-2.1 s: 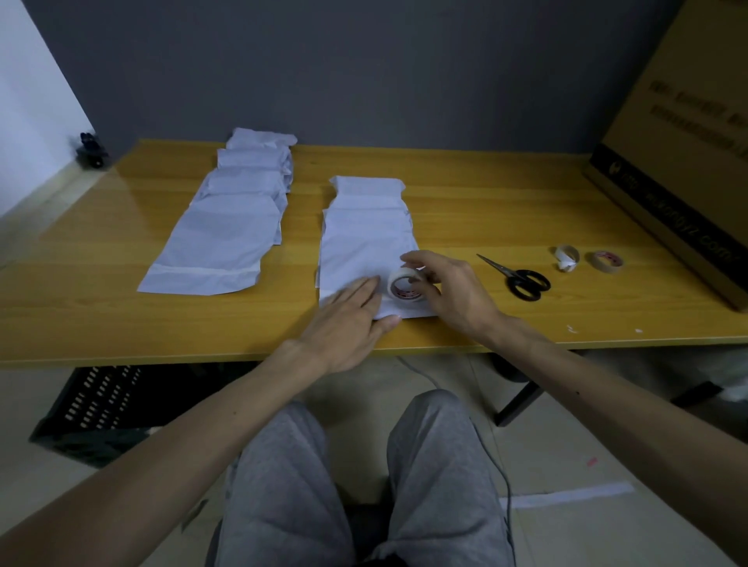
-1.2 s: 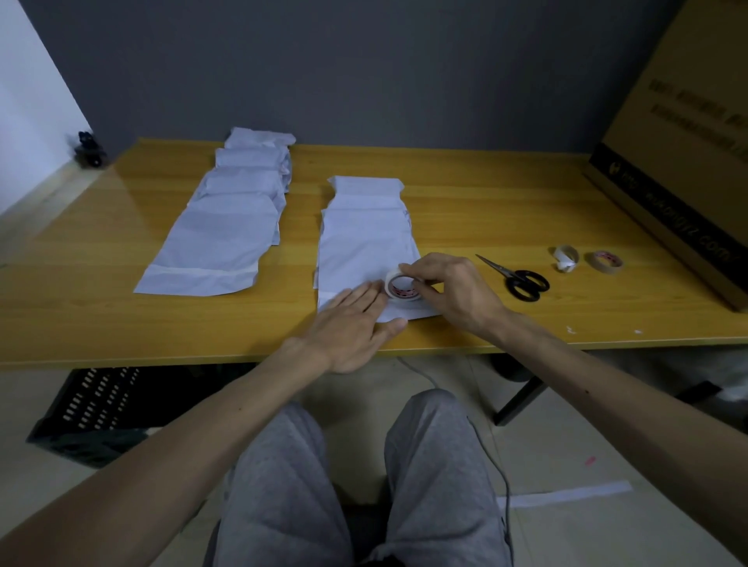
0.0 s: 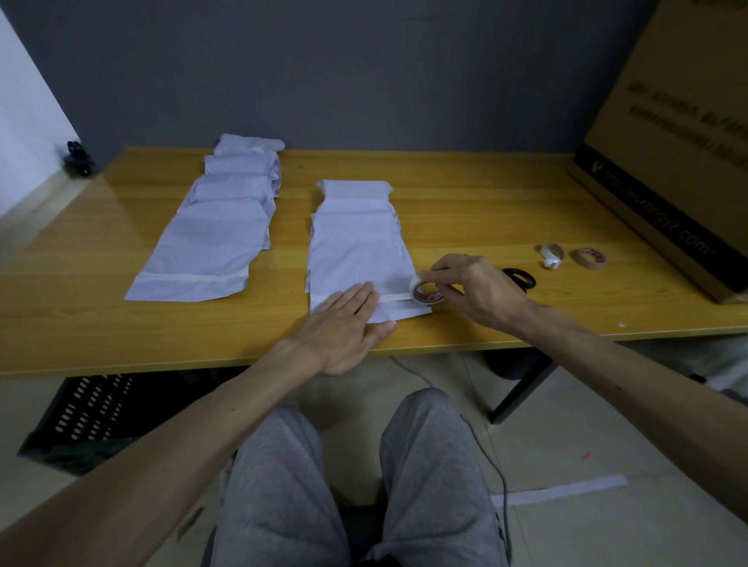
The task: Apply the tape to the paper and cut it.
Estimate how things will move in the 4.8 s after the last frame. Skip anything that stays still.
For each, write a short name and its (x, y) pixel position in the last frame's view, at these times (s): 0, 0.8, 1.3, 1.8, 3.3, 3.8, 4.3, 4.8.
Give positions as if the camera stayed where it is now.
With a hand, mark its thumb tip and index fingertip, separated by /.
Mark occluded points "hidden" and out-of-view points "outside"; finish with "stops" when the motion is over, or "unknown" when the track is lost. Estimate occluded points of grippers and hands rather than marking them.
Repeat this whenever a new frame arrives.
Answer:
left hand: (391, 323)/(378, 287) (389, 325)/(377, 288) (388, 323)/(377, 287) (384, 321)/(370, 287) (415, 330)/(406, 292) (414, 330)/(407, 296) (417, 328)/(407, 296) (425, 327)/(419, 295)
right hand: (441, 284)/(420, 275) (455, 287)/(429, 282) (445, 283)/(406, 270) (443, 290)/(405, 283) (437, 287)/(424, 279) (446, 288)/(427, 283) (450, 286)/(426, 281) (445, 288)/(422, 275)

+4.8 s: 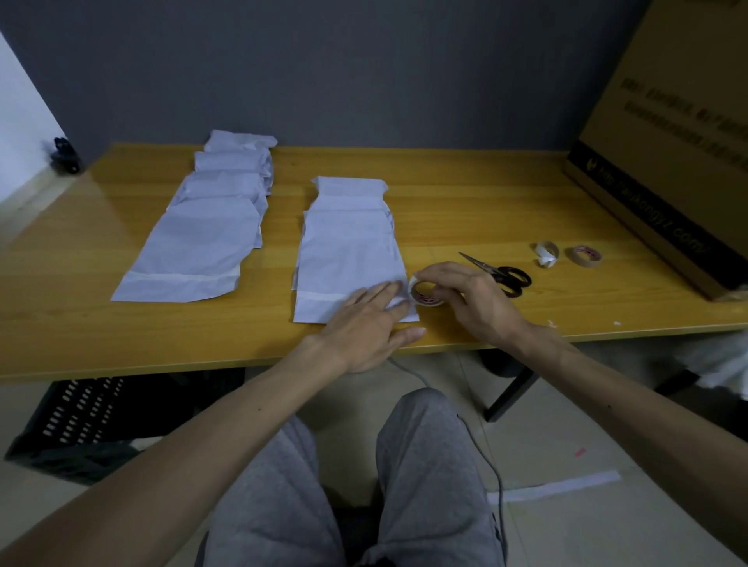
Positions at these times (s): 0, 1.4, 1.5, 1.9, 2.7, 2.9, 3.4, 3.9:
white tape roll: (427, 290) (427, 289) (428, 288) (431, 281) (436, 269) (438, 263) stops
left hand: (420, 327)/(414, 294) (420, 323)/(418, 292) (419, 326)/(417, 292) (408, 307)/(409, 284) (432, 266)/(421, 272) (429, 257)/(424, 261) (424, 250)/(421, 249) (424, 253)/(423, 252)
right hand: (440, 287)/(417, 274) (437, 286)/(426, 270) (437, 285)/(426, 270) (442, 279)/(430, 259) (452, 257)/(447, 248) (500, 269)/(493, 270) (490, 289)/(514, 289) (498, 286)/(519, 297)

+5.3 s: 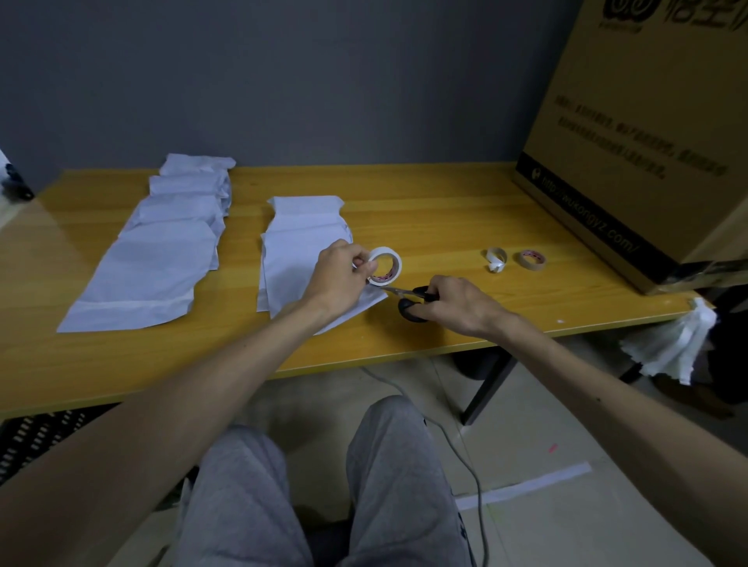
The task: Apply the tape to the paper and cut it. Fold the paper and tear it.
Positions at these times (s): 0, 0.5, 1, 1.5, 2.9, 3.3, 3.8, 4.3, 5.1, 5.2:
white tape roll: (382, 265) (377, 266) (350, 279) (376, 271) (407, 285) stops
black-handled scissors: (406, 297) (409, 299) (430, 293) (443, 289) stops
left hand: (372, 260)/(370, 264) (367, 262)/(366, 269) (339, 279)/(340, 287) (363, 272)/(366, 276) (380, 302)/(378, 301) (380, 300)/(378, 297) (378, 295)/(374, 290) stops
right hand: (403, 304)/(431, 308) (409, 306)/(435, 313) (433, 297)/(448, 307) (404, 264)/(409, 270) (385, 299)/(384, 299) (385, 295)/(388, 306) (389, 296)/(391, 305) (392, 294)/(387, 292) (388, 298)/(382, 301) (387, 299)/(382, 301)

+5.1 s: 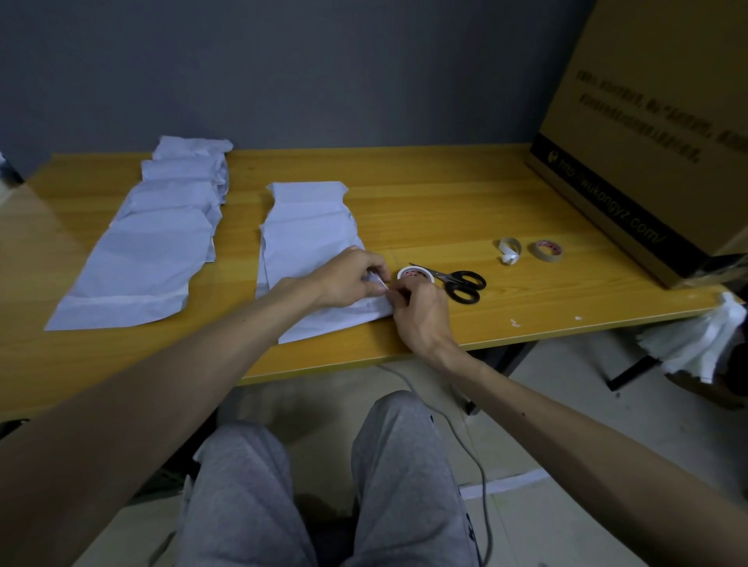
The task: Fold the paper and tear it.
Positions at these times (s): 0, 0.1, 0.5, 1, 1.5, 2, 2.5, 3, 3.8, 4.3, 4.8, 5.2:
left hand: (386, 286)/(386, 281) (385, 285)/(386, 285) (381, 285)/(380, 289) (381, 288)/(378, 294) (378, 289)/(384, 288) (309, 307)/(308, 276) (272, 305)/(273, 279) (251, 296)/(259, 281) (253, 309)/(258, 276) (250, 314)/(269, 269) (255, 310)/(271, 276) (252, 311)/(270, 278)
right hand: (395, 293)/(388, 297) (394, 294)/(388, 297) (388, 293)/(386, 296) (390, 299)/(382, 300) (389, 303)/(382, 309) (340, 285)/(346, 260) (296, 302)/(305, 268) (263, 305)/(280, 266) (263, 310)/(298, 251) (267, 312)/(307, 253) (265, 311)/(305, 251) (289, 311)/(326, 246)

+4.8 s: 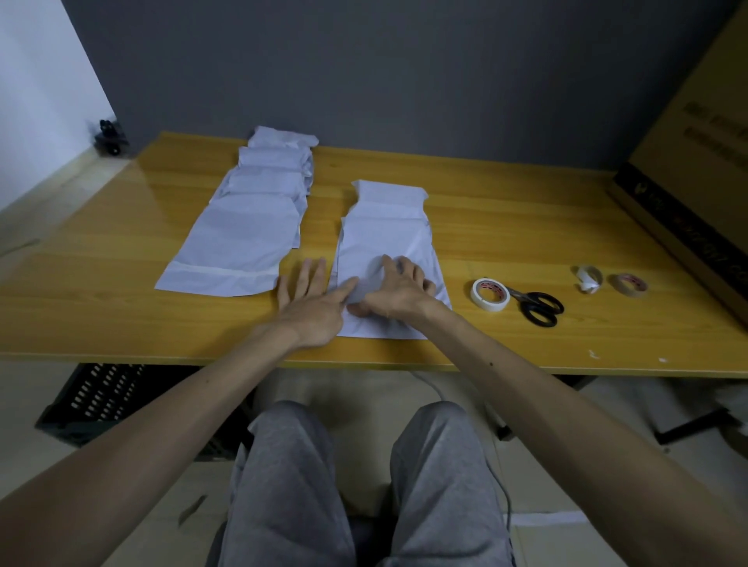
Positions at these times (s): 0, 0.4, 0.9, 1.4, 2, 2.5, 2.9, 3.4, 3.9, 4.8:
left hand: (336, 300)/(352, 270) (333, 300)/(351, 271) (337, 296)/(354, 274) (339, 294)/(357, 269) (374, 307)/(367, 274) (374, 308)/(370, 276) (379, 306)/(370, 273) (408, 307)/(402, 277) (403, 312)/(404, 283) (351, 249)/(335, 247)
right hand: (347, 302)/(387, 250) (368, 305)/(406, 248) (403, 307)/(422, 255) (389, 312)/(376, 276) (389, 312)/(392, 267) (423, 317)/(425, 269) (423, 317)/(425, 265) (424, 319)/(412, 281) (434, 322)/(425, 269) (425, 254)/(428, 260)

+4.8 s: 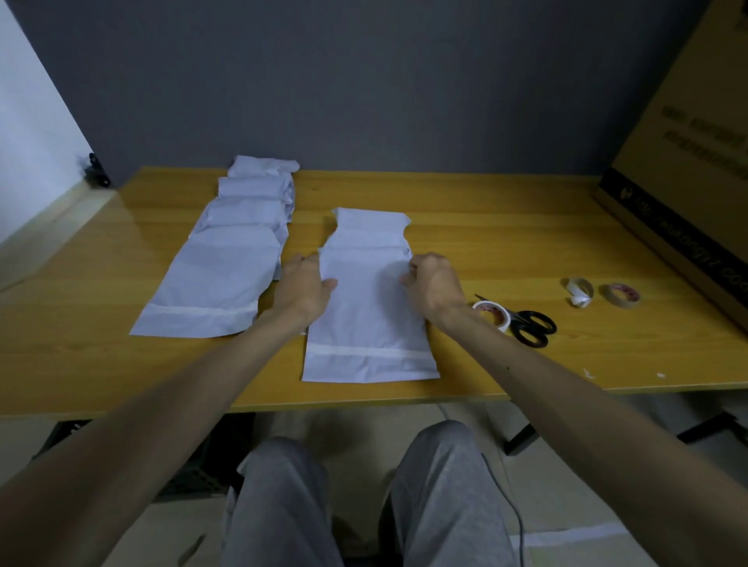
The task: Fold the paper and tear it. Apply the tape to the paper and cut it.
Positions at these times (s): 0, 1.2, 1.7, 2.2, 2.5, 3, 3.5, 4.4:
white paper bag with tape strip: (367, 309) (277, 292) (211, 284) (212, 295) (208, 294) (202, 296) stops
plain white paper bag: (369, 229) (369, 229) (369, 229) (369, 229) (369, 229) (369, 229) (371, 278) (384, 306)
left hand: (333, 277)/(316, 276) (232, 225)/(224, 219) (173, 240)/(180, 237) (176, 258)/(183, 253) (221, 282)/(216, 262) (246, 280)/(254, 261) (358, 326)/(358, 304) (381, 380)/(372, 344)
right hand: (409, 277)/(412, 283) (342, 214)/(338, 229) (274, 234)/(269, 248) (268, 258)/(264, 268) (266, 287)/(270, 280) (320, 283)/(315, 279) (392, 319)/(395, 302) (408, 371)/(404, 368)

